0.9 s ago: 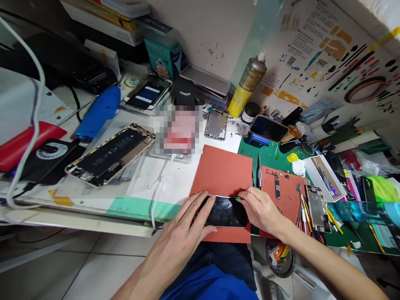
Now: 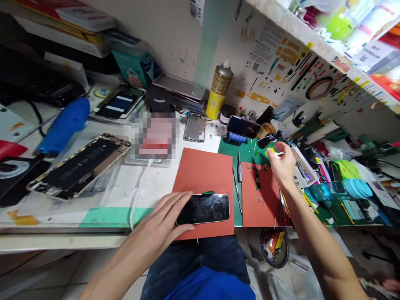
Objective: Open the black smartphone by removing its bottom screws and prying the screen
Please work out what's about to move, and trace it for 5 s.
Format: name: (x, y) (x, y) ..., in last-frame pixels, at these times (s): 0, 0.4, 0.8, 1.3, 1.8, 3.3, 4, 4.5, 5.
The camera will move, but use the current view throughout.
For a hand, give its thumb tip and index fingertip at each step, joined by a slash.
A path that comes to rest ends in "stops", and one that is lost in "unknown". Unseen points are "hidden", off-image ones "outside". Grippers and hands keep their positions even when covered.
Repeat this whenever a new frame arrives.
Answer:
black squeeze bottle with nozzle: (266, 141) (271, 138) (247, 187) (230, 193) (256, 182) (264, 141) stops
left hand: (193, 224)/(194, 194) (193, 221)/(194, 191) (193, 216)/(192, 188) (194, 217)/(193, 187) (192, 218)/(192, 189) (187, 223)/(189, 209) (193, 227)/(188, 199) (191, 224)/(187, 195) (191, 223)/(187, 194)
right hand: (269, 148)/(274, 144) (265, 136)/(273, 136) (245, 193)/(240, 179) (232, 198)/(220, 187) (247, 192)/(249, 173) (213, 193)/(207, 197) (193, 195)/(184, 192) (208, 193)/(194, 193) (220, 191)/(205, 193)

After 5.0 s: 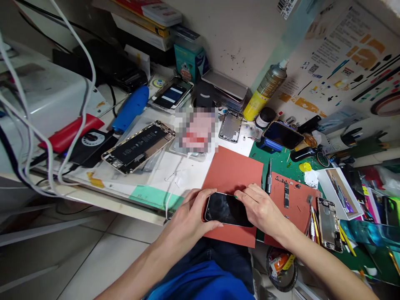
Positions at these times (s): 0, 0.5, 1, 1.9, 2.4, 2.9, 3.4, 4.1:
left hand: (213, 220)/(215, 191) (213, 218)/(215, 190) (226, 218)/(233, 195) stops
right hand: (248, 198)/(233, 196) (255, 200)/(242, 197) (249, 197)/(243, 195) (247, 192)/(241, 191) (256, 201)/(242, 197) (248, 192)/(242, 191) (248, 199)/(235, 197) (241, 191)/(235, 190)

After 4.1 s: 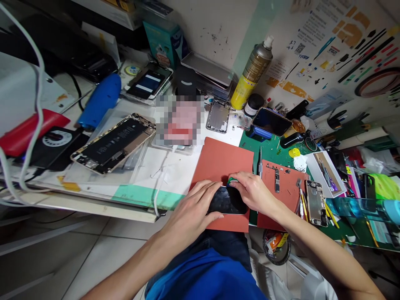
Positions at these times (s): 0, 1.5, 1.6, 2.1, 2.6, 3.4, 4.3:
green pry pick: (233, 181) hidden hidden (221, 178) (223, 180) (226, 185) (240, 183)
left hand: (218, 210)/(224, 186) (211, 210)/(218, 182) (211, 210)/(218, 181) (212, 211)/(218, 181) (212, 211)/(215, 175) (211, 211)/(212, 171) (212, 208)/(214, 175)
right hand: (232, 181)/(226, 181) (233, 189)/(222, 187) (231, 188)/(219, 186) (221, 178)/(216, 183) (221, 186)/(208, 185) (232, 186)/(220, 185) (241, 184)/(235, 185)

